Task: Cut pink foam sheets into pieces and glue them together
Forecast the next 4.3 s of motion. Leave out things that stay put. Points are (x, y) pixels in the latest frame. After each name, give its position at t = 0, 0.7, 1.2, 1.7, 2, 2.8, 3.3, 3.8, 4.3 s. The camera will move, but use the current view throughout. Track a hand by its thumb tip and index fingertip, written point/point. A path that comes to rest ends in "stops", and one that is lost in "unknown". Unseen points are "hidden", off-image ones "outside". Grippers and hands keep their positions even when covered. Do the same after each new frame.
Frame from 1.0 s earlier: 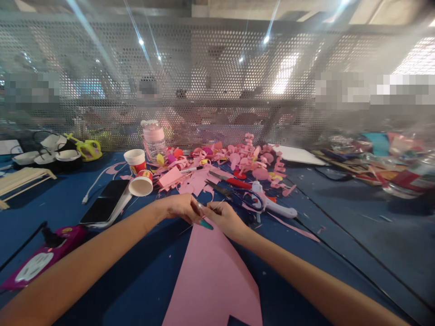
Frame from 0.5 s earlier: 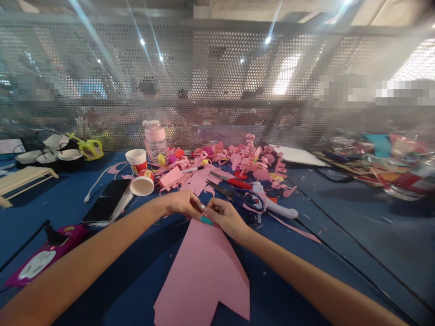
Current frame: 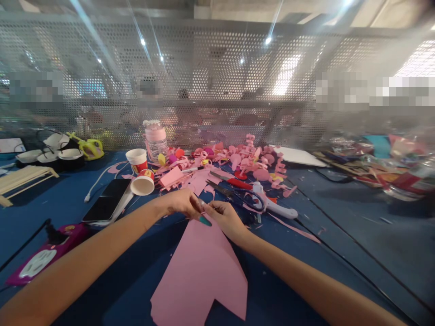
large notched pink sheet: (202, 269) (200, 268) (203, 266) (200, 263) (196, 263) (192, 268) (191, 264) (198, 258) (198, 250)
left hand: (202, 222)/(205, 216) (200, 222)/(204, 216) (204, 222)/(205, 215) (202, 221)/(204, 214) (197, 218)/(198, 212) (191, 222)/(200, 216) (196, 222)/(200, 209) (201, 252)/(185, 200) (206, 260)/(194, 204)
right hand: (202, 204)/(210, 217) (201, 208)/(210, 217) (201, 206)/(211, 218) (203, 203)/(210, 216) (214, 201)/(210, 190) (201, 216)/(205, 219) (202, 213)/(204, 218) (201, 208)/(204, 215) (209, 210)/(207, 212)

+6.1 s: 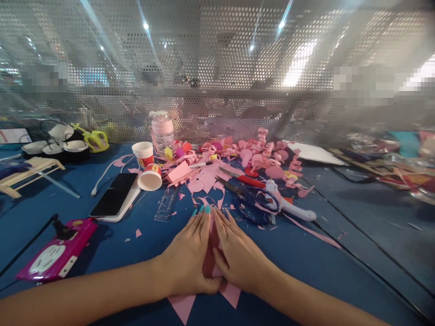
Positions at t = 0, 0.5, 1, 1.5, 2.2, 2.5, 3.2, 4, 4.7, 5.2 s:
large notched pink sheet: (209, 264) (210, 264) (209, 264) (207, 265) (208, 265) (207, 266) (207, 264) (215, 265) (210, 232) (199, 233)
left hand: (217, 281)/(215, 216) (214, 279)/(215, 219) (212, 276)/(214, 219) (212, 278)/(210, 222) (211, 280)/(212, 230) (212, 282)/(209, 228) (209, 299)/(212, 235) unknown
right hand: (218, 249)/(211, 215) (219, 251)/(210, 217) (216, 249)/(208, 218) (214, 249)/(210, 223) (213, 257)/(207, 231) (212, 259)/(206, 234) (213, 268)/(205, 240) (217, 231)/(221, 230) (216, 210)/(213, 211) (209, 242)/(202, 215)

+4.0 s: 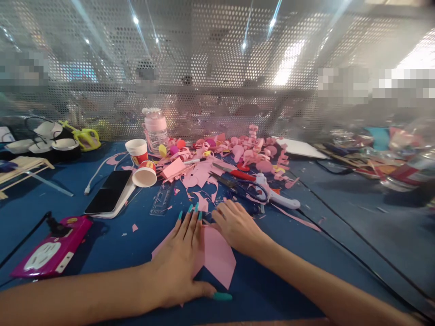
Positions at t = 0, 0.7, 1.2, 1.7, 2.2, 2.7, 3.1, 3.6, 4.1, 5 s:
large notched pink sheet: (209, 252) (204, 223) (194, 224) (204, 222) (207, 212) (164, 174) (165, 173) (167, 173) (170, 175) (208, 197)
pile of flat pink scraps: (198, 175) (198, 175) (198, 175) (198, 175) (198, 175) (197, 174) (202, 167) (212, 147) (214, 150) (221, 156)
right hand: (210, 221)/(214, 220) (210, 203)/(207, 204) (204, 231)/(197, 207) (196, 195)/(194, 178) (228, 177)/(223, 165) (200, 214)/(200, 187) (188, 192)/(178, 181) (194, 161)/(191, 156) unknown

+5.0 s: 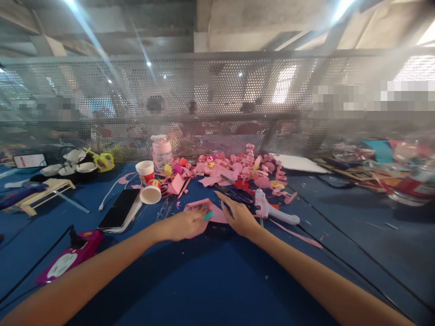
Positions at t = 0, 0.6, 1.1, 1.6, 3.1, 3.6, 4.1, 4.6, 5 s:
large notched pink sheet: (206, 212) (200, 221) (193, 229) (197, 233) (199, 228) stops
left hand: (209, 222)/(217, 212) (198, 205)/(202, 194) (202, 201)/(206, 191) (199, 212)/(204, 200) (207, 211)/(203, 184) (202, 209)/(201, 183) (202, 203)/(200, 182) (202, 204)/(202, 182) (201, 205)/(203, 183)
right hand: (223, 206)/(215, 192) (214, 222)/(205, 211) (217, 224)/(204, 220) (212, 225)/(203, 229) (209, 203)/(207, 184) (207, 202)/(206, 183) (207, 202)/(206, 181) (207, 202)/(203, 184) (207, 203)/(203, 185)

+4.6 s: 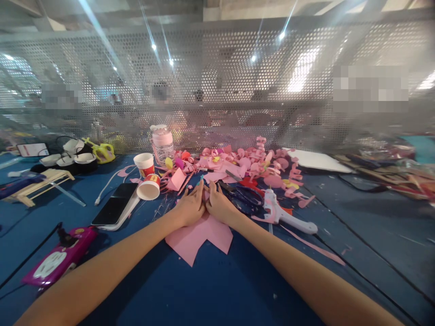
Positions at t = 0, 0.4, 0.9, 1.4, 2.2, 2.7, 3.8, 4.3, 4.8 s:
right hand: (209, 201)/(205, 181) (209, 202)/(206, 182) (209, 202)/(205, 186) (210, 203)/(205, 189) (213, 204)/(210, 193) (213, 205)/(209, 193) (213, 205)/(210, 185) unknown

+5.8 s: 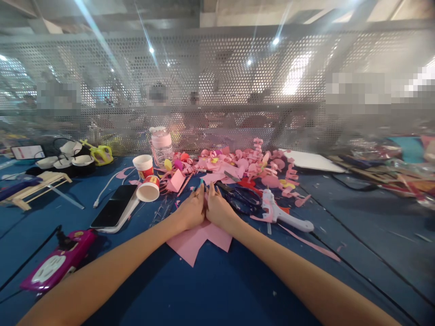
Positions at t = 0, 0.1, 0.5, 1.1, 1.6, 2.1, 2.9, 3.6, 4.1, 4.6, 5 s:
left hand: (202, 207)/(204, 180) (201, 206)/(204, 180) (201, 206)/(205, 180) (201, 207)/(206, 181) (197, 206)/(203, 182) (197, 207)/(202, 179) (194, 214)/(206, 190) (200, 214)/(209, 191) (201, 212)/(203, 187) (200, 213)/(205, 188) (198, 215)/(206, 189)
right hand: (210, 208)/(208, 184) (210, 208)/(209, 183) (211, 209)/(209, 184) (212, 209)/(207, 184) (211, 210)/(211, 182) (211, 209)/(210, 184) (212, 210)/(209, 187) (212, 210)/(204, 191) (210, 209)/(205, 194) (212, 210)/(205, 195) (212, 214)/(204, 198)

